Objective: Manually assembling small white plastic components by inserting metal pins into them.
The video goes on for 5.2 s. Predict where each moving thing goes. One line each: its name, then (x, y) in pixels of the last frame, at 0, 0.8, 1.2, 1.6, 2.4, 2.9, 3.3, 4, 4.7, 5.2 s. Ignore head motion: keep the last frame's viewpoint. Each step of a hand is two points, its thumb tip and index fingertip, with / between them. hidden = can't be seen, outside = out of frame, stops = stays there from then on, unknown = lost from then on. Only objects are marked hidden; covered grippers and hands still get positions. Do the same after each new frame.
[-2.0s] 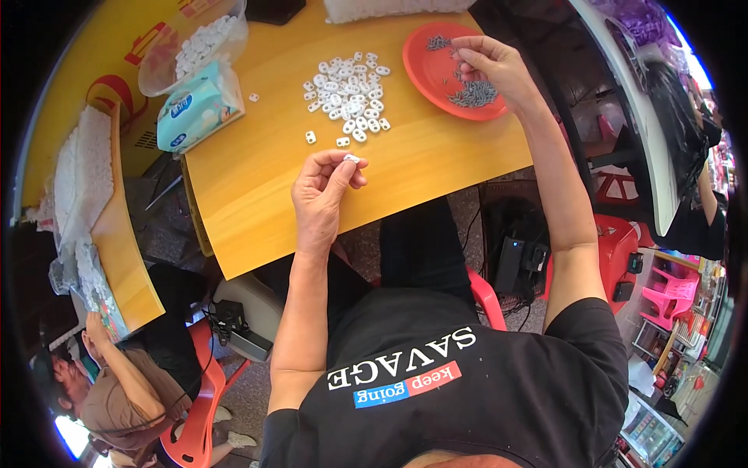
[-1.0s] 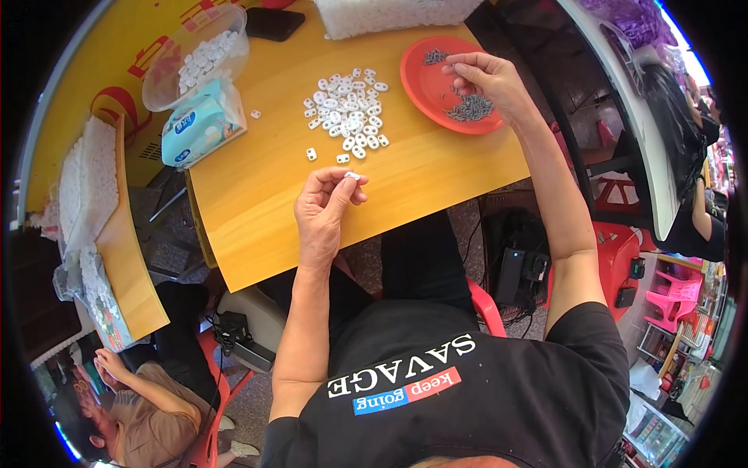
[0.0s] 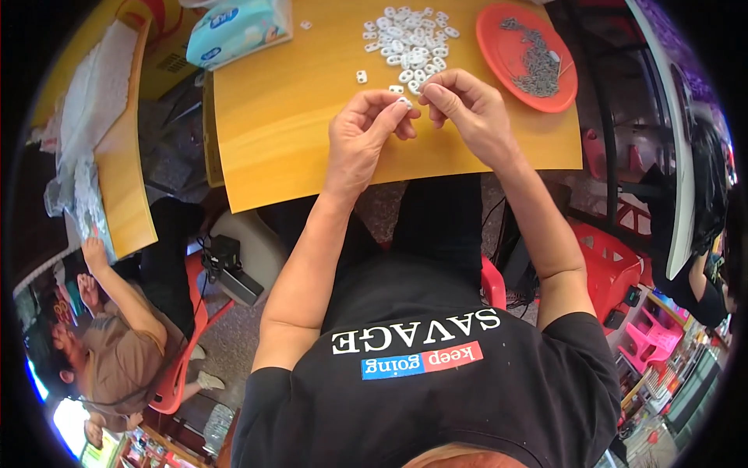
small white plastic insert: (404, 102) (403, 100) (403, 99) (399, 99) (401, 93) (398, 95) (399, 108) (388, 105) (400, 125) (384, 110)
small metal pin: (418, 91) (408, 98) (408, 97) (408, 96) (408, 93) (407, 95) (406, 103) (398, 100) (394, 105) (392, 108)
left hand: (398, 104)/(401, 100) (400, 106)/(402, 100) (399, 104)/(399, 99) (396, 103)/(397, 101) (399, 98)/(400, 96) (397, 102)/(400, 100) (400, 113)/(401, 110) (386, 107)/(387, 108) (397, 128)/(398, 131) (381, 114)/(382, 113)
right hand: (430, 88)/(423, 90) (415, 95)/(411, 96) (415, 93)/(411, 92) (409, 94)/(409, 94) (416, 88)/(409, 90) (417, 94)/(412, 92) (410, 104)/(409, 105) (411, 98)/(403, 98) (411, 122)/(413, 127) (421, 91)/(415, 89)

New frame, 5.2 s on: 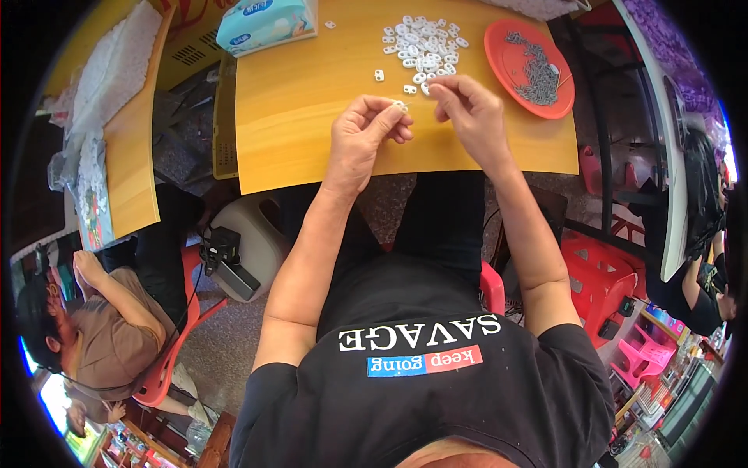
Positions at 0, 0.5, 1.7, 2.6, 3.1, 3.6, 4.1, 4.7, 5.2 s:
white two-hole plastic shell: (425, 89) (428, 94) (413, 93) (417, 93) (411, 92) (410, 91) (406, 95) (405, 99) (412, 99)
left hand: (397, 108)/(397, 109) (395, 108)/(396, 107) (390, 104)/(392, 100) (394, 105)/(393, 102) (396, 106)/(394, 102) (396, 103)/(394, 105) (397, 103)/(395, 103) (400, 106)/(401, 109) (396, 110)/(399, 93)
right hand: (434, 92)/(428, 90) (430, 98)/(433, 93) (420, 100)/(417, 90) (425, 96)/(420, 86) (422, 97)/(417, 88) (420, 96)/(418, 85) (417, 100)/(412, 87) (412, 104)/(409, 94) (428, 101)/(420, 77)

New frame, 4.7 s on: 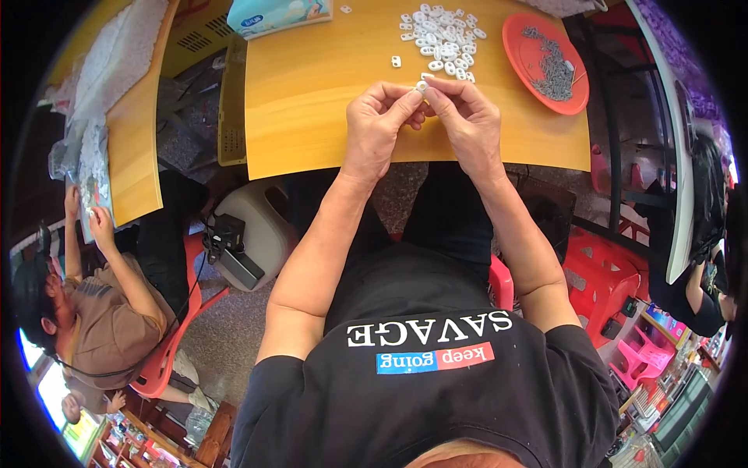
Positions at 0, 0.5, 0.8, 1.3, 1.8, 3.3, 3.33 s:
small white plastic insert: (418, 90) (425, 94) (425, 104) (409, 96) (206, 71) hidden hidden
white two-hole plastic shell: (422, 85) (430, 86) (426, 98) (408, 94) (205, 69) hidden hidden
left hand: (417, 93)/(417, 96) (414, 96)/(417, 79) (427, 105)/(447, 95) (411, 103)/(427, 97) (218, 68)/(204, 67) (258, 390)/(304, 358) (262, 384)/(304, 351)
right hand: (429, 91)/(426, 81) (447, 88)/(438, 64) (441, 101)/(433, 64) (423, 100)/(415, 58) (380, 157)/(369, 149) (363, 397)/(378, 384) (365, 393)/(378, 380)

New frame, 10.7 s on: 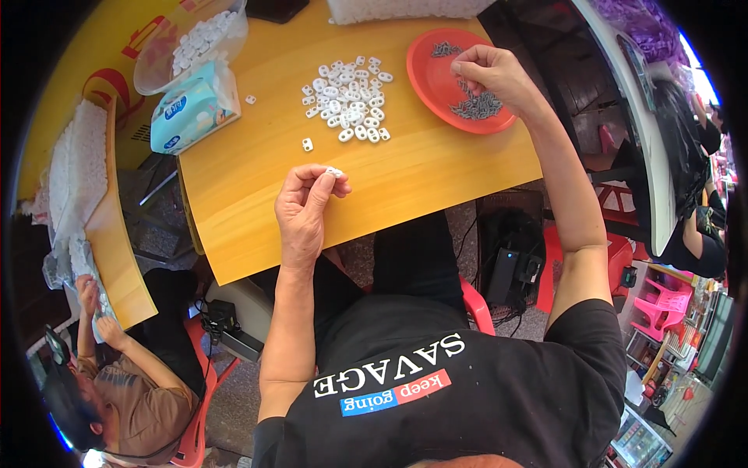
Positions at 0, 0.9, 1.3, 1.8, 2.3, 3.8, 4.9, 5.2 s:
small white plastic insert: hidden (335, 164) (334, 164) (328, 161) (321, 161) stops
small metal pin: (457, 70) (342, 152) (338, 156) (334, 157) hidden (332, 152) (323, 152) (324, 150)
right hand: (455, 65)/(455, 67) (351, 148)/(345, 150) (344, 149)/(342, 156) (336, 151)/(338, 153) (327, 153)/(330, 158) (338, 146)/(341, 147) (361, 130)/(362, 122) (350, 143)/(349, 136)

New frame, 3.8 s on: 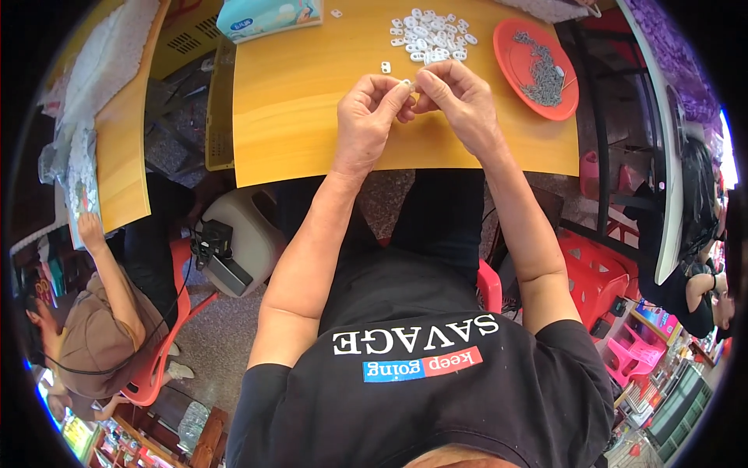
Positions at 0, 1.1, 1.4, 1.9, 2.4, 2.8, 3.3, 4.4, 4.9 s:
small white plastic insert: (406, 83) (399, 82) (401, 81) (399, 82) (404, 86) (406, 86) (407, 86) (421, 84) (416, 99)
white two-hole plastic shell: (426, 72) (426, 72) (416, 76) (428, 77) (425, 77) (422, 78) (415, 81) (428, 76) (422, 93)
left hand: (407, 87)/(405, 90) (396, 84)/(396, 85) (396, 82)/(396, 83) (396, 83)/(395, 83) (403, 89)/(401, 90) (406, 90)/(402, 91) (406, 89)/(403, 90) (403, 84)/(412, 81) (414, 97)/(442, 81)
right hand: (422, 77)/(420, 81) (442, 73)/(444, 68) (425, 83)/(426, 76) (437, 75)/(430, 69) (436, 76)/(427, 69) (432, 79)/(425, 71) (426, 84)/(422, 75) (442, 80)/(431, 71) (440, 96)/(446, 58)

